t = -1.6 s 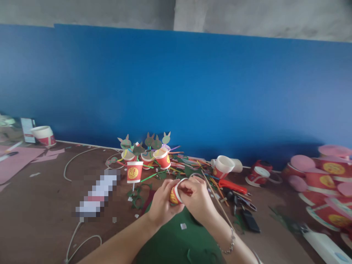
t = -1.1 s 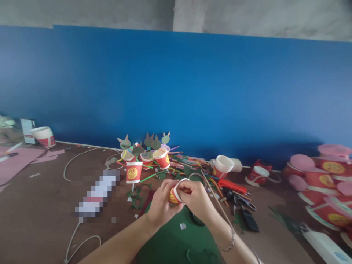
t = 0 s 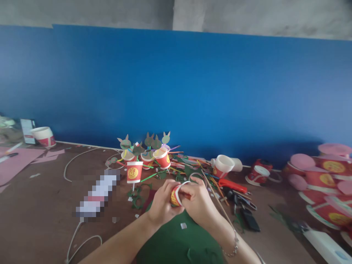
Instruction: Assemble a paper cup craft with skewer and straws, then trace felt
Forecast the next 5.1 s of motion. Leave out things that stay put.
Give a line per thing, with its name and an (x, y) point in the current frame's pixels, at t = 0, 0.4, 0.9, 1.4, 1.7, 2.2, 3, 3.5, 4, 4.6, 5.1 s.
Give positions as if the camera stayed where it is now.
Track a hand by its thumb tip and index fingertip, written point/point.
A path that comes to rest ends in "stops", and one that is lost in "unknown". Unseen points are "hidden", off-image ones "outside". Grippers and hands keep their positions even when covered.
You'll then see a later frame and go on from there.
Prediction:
red paper cup with yellow emblem: (177, 194) (177, 188) (176, 194) (176, 188) (173, 181) (169, 177) (171, 179) (171, 180) (166, 178) (169, 185) (171, 188)
yellow bendy straw: hidden hidden hidden hidden (173, 189) (171, 181) (173, 184) (173, 187) (167, 199) (171, 210) (169, 225)
pink bendy straw: hidden hidden hidden hidden (175, 176) (169, 172) (171, 173) (170, 174) (160, 177) (164, 179) (168, 182)
left hand: (179, 206)/(180, 187) (177, 195)/(173, 178) (178, 204)/(179, 184) (179, 199)/(175, 177) (172, 189)/(167, 173) (168, 186)/(159, 172) (167, 188)/(163, 173) (170, 189)/(165, 175) (169, 187)/(163, 177) (175, 193)/(166, 179) unknown
right hand: (184, 196)/(184, 205) (185, 189)/(179, 189) (186, 194)/(184, 203) (184, 188)/(180, 196) (179, 191)/(180, 197) (173, 189)/(169, 195) (175, 191)/(177, 195) (174, 195)/(178, 203) (167, 210)/(169, 214) (169, 208)/(163, 226) (166, 224)/(167, 241)

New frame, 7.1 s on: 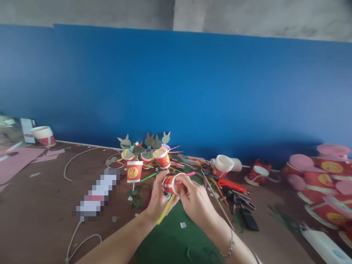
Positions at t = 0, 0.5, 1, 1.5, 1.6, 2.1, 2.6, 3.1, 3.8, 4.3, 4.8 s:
red paper cup with yellow emblem: (173, 185) (175, 193) (175, 196) (173, 196) (173, 196) (173, 189) (177, 188) (176, 190) stops
yellow bendy straw: (166, 210) (155, 199) (162, 198) (157, 200) (157, 197) (153, 193) (164, 211) (170, 217) (172, 218) (172, 218) (175, 221)
pink bendy straw: (189, 175) (190, 181) (191, 184) (186, 185) (190, 187) (179, 189) (183, 178) (185, 184) (185, 183) (185, 187) (185, 187)
left hand: (177, 193)/(169, 175) (181, 200)/(178, 183) (184, 209)/(178, 186) (183, 206)/(177, 184) (184, 208)/(178, 185) (179, 199)/(170, 177) (180, 197)/(171, 178) (176, 194)/(174, 180) (175, 194)/(174, 180) (175, 194)/(174, 180) (174, 197)/(177, 181)
right hand: (182, 187)/(175, 187) (181, 197)/(177, 202) (185, 202)/(180, 203) (180, 200)/(175, 204) (181, 201)/(176, 206) (181, 192)/(176, 192) (185, 174)/(183, 178) (180, 186)/(178, 191) (183, 180)/(184, 191) (181, 183)/(182, 189) (185, 185)/(184, 190)

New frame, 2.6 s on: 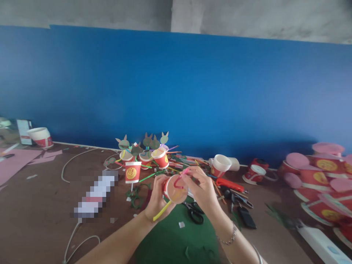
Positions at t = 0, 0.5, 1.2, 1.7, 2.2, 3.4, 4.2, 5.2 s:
yellow bendy straw: (162, 211) (168, 217) (171, 218) (170, 218) (173, 221) (177, 222) (174, 220) (155, 198)
pink bendy straw: (181, 178) (183, 184) (184, 183) (184, 187) (183, 187) hidden hidden (187, 176)
left hand: (178, 197)/(169, 178) (175, 194)/(172, 180) (173, 194)/(173, 180) (174, 194)/(173, 180) (172, 197)/(176, 181) (173, 195)/(178, 183) (175, 195)/(176, 182) (180, 196)/(178, 191)
right hand: (183, 174)/(181, 177) (178, 186)/(177, 191) (181, 180)/(183, 191) (180, 183)/(180, 188) (183, 185)/(183, 190) (185, 184)/(180, 187) (182, 185)/(179, 187) (194, 167)/(193, 173)

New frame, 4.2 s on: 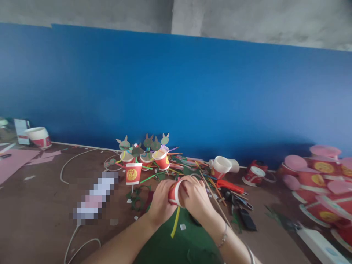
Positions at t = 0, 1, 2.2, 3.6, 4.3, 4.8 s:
red paper cup with yellow emblem: (177, 194) (172, 189) (180, 196) (181, 199) (177, 190) (175, 189)
yellow bendy straw: (175, 222) (156, 200) (163, 190) (168, 195) (159, 187) (158, 186)
pink bendy straw: hidden (189, 178) hidden hidden (193, 190) (191, 184)
left hand: (176, 197)/(177, 183) (182, 198)/(180, 192) (185, 208)/(184, 189) (187, 213)/(185, 192) (179, 201)/(178, 183) (177, 196)/(175, 181)
right hand: (184, 186)/(181, 189) (196, 168)/(194, 175) (186, 185)/(184, 185) (193, 197)/(190, 202) (197, 174)/(192, 173) (196, 175)/(197, 164)

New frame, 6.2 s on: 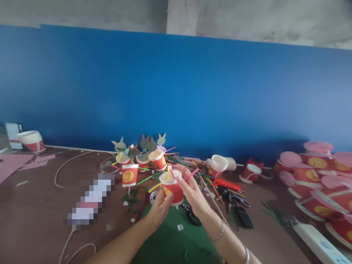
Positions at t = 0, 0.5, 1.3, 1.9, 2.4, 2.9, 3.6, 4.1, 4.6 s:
red paper cup with yellow emblem: (173, 188) (179, 189) (177, 200) (181, 206) (182, 210) (176, 192) (175, 209) (176, 213) (177, 217)
yellow bendy straw: (156, 187) (163, 185) (161, 183) (176, 189) (174, 190) (165, 180) (176, 191) stops
pink bendy straw: (191, 175) (196, 172) (187, 177) (188, 180) (187, 183) (191, 180) (183, 194) (180, 192) (177, 188)
left hand: (173, 190)/(176, 182) (166, 183)/(168, 182) (164, 183)/(167, 190) (168, 184)/(176, 188) (173, 188)/(180, 185) (164, 181)/(168, 189) (173, 189)/(175, 201) (174, 189)/(178, 197) unknown
right hand: (179, 174)/(178, 165) (184, 174)/(179, 171) (179, 177)/(175, 184) (175, 180)/(174, 188) (175, 181)/(172, 185) (179, 176)/(175, 174) (183, 204)/(181, 204) (179, 200)/(182, 201) (177, 191)/(181, 199)

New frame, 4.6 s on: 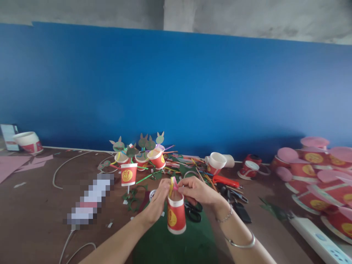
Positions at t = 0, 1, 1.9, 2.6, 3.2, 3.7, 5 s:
red paper cup with yellow emblem: (177, 214) (173, 218) (180, 226) (171, 191) (169, 188) (168, 195) (149, 179)
yellow bendy straw: (174, 186) (173, 186) (174, 190) (156, 184) (153, 184) (160, 178) (136, 180)
pink bendy straw: (176, 186) (179, 185) (179, 191) (178, 180) (189, 180) (184, 178) (163, 171)
right hand: (176, 189)/(180, 197) (178, 190)/(177, 195) (178, 199)/(183, 200) (179, 179)/(178, 178) (169, 197)/(166, 180) (170, 201)/(166, 192) (161, 187)/(160, 180)

